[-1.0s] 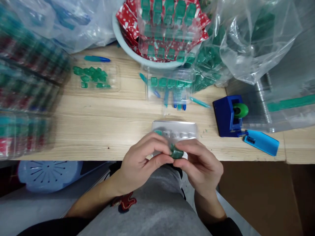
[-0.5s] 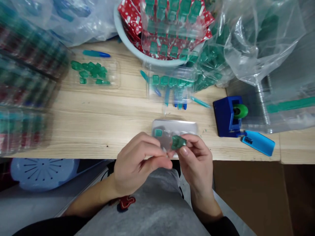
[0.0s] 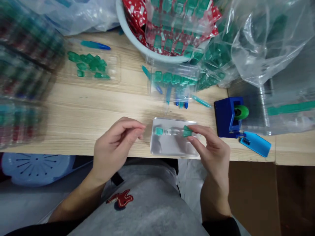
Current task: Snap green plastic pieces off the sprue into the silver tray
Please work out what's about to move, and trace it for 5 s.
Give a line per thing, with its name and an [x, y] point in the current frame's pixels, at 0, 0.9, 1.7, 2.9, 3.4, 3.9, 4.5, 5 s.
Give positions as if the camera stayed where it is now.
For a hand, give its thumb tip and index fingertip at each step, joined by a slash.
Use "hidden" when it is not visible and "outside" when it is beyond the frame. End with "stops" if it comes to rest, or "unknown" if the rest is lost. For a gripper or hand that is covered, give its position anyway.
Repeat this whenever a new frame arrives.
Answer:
green plastic piece: [187, 132] [165, 132] [168, 131] [170, 130] [174, 131] hidden hidden hidden
bunch of green plastic pieces: hidden hidden hidden hidden hidden [233, 114] [186, 137] [205, 138]
left hand: [139, 129]/[145, 128] [125, 121]/[133, 115] [108, 109]/[112, 98] [166, 134]/[167, 138] [176, 135]/[175, 134] [101, 62]/[93, 42] [166, 129]/[171, 126] [157, 127]/[164, 117]
right hand: [185, 137]/[186, 128] [175, 135]/[160, 128] unknown

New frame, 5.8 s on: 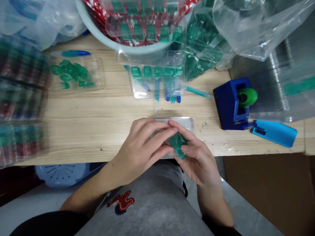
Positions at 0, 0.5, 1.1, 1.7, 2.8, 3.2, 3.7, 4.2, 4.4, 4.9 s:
bunch of green plastic pieces: [178, 144] [173, 138] [174, 142] [167, 139] [182, 151] [190, 157] [184, 149] [181, 156] [185, 154] [183, 151]
green plastic piece: hidden hidden hidden hidden [162, 153] [165, 152] [147, 140] [160, 146] [157, 146] [151, 144]
left hand: [170, 145]/[178, 133] [165, 149]/[171, 133] [160, 144]/[162, 141] [160, 147]/[164, 153] [159, 157]/[170, 156] [165, 154]/[168, 154] [142, 142]/[138, 136] [156, 154]/[155, 151] [155, 151]/[152, 156] [148, 148]/[142, 149]
right hand: [178, 146]/[172, 122] [170, 143]/[171, 123] [169, 147]/[170, 132] [171, 132]/[168, 133] [167, 155]/[171, 148] [174, 149]/[169, 143] [167, 148]/[164, 143] [169, 149]/[162, 151] [175, 140]/[168, 143] [165, 152]/[159, 141]

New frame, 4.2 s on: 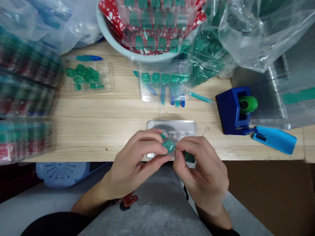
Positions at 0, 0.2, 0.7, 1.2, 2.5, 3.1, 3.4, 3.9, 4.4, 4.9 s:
bunch of green plastic pieces: [189, 157] [193, 154] [192, 152] [222, 139] [182, 153] [193, 157] [189, 160] [211, 148] [194, 155] [203, 149]
green plastic piece: [169, 146] [167, 146] [163, 144] [139, 137] [163, 139] [160, 147] [160, 149] [152, 147] [159, 148] hidden
left hand: [165, 154]/[167, 151] [165, 151]/[165, 154] [158, 148]/[155, 148] [141, 139]/[135, 141] [166, 145]/[170, 145] [163, 152]/[159, 142] [162, 155]/[163, 142] [147, 146]/[161, 145] [155, 147]/[161, 140] [84, 71]/[76, 71]
right hand: [177, 150]/[173, 151] [182, 142]/[178, 144] [174, 152]/[171, 141] [202, 131]/[202, 129] [167, 142]/[164, 143] [170, 153]/[163, 143] [171, 154]/[165, 152] [193, 138]/[191, 133] [174, 148]/[166, 138] [186, 140]/[179, 139]

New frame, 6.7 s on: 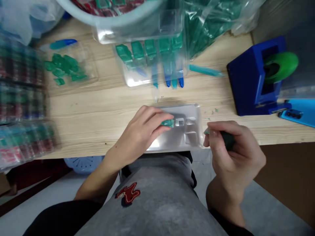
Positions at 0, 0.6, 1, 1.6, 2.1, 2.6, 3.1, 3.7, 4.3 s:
bunch of green plastic pieces: [227, 140] [213, 134] [205, 130] [187, 127] [169, 133] [156, 132] [172, 137] [168, 147] [165, 131]
left hand: [170, 128]/[177, 120] [165, 129]/[169, 113] [155, 113]/[164, 114] [160, 113]/[174, 112] [147, 107]/[148, 110] [100, 82]/[104, 87] [73, 62]/[58, 49] [162, 136]/[166, 139] [159, 140]/[161, 129]
right hand: [212, 130]/[205, 124] [178, 132]/[165, 122] [203, 115]/[195, 114] [186, 121]/[180, 101] [167, 128]/[161, 100] [150, 121]/[146, 101] [209, 95]/[160, 99] [196, 103]/[154, 103] [166, 144]/[170, 113]

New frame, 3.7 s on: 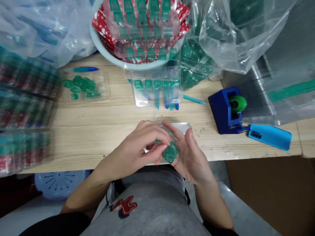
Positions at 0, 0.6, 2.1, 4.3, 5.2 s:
bunch of green plastic pieces: [170, 153] [171, 140] [162, 141] [260, 1] [187, 138]
left hand: [165, 145]/[169, 147] [167, 145]/[167, 139] [146, 123]/[161, 151] [91, 108]/[96, 106] [174, 149]/[180, 143]
right hand: [189, 123]/[159, 121] [170, 149]/[174, 129] [181, 142]/[173, 128] outside [181, 140]/[184, 129]

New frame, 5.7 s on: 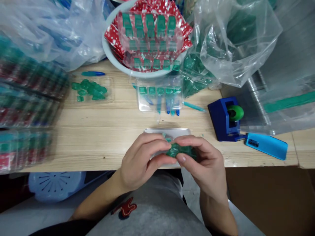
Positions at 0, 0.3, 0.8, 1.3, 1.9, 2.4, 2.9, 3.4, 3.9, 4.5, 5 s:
bunch of green plastic pieces: [182, 152] [185, 150] [176, 174] [179, 169] [188, 175] [185, 176] [192, 165] [198, 178] [192, 149] hidden hidden
green plastic piece: hidden hidden [161, 170] [166, 165] [168, 164] [171, 167] [181, 161] [180, 179] [176, 144] [174, 141] [174, 142]
left hand: [176, 155]/[174, 148] [167, 149]/[173, 149] [155, 166]/[161, 166] [158, 167]/[163, 160] [166, 160]/[165, 164] [168, 161]/[170, 165] [178, 165]/[187, 156] [177, 179]/[175, 178] [166, 146]/[171, 140] [164, 136]/[163, 139] unknown
right hand: [173, 155]/[177, 143] [176, 151]/[175, 144] [167, 170]/[164, 170] [169, 166]/[167, 166] [175, 170]/[170, 167] [174, 171]/[174, 175] [182, 164]/[184, 162] [180, 178]/[184, 179] [180, 147]/[179, 143] [178, 145]/[173, 140] [173, 143]/[171, 139]

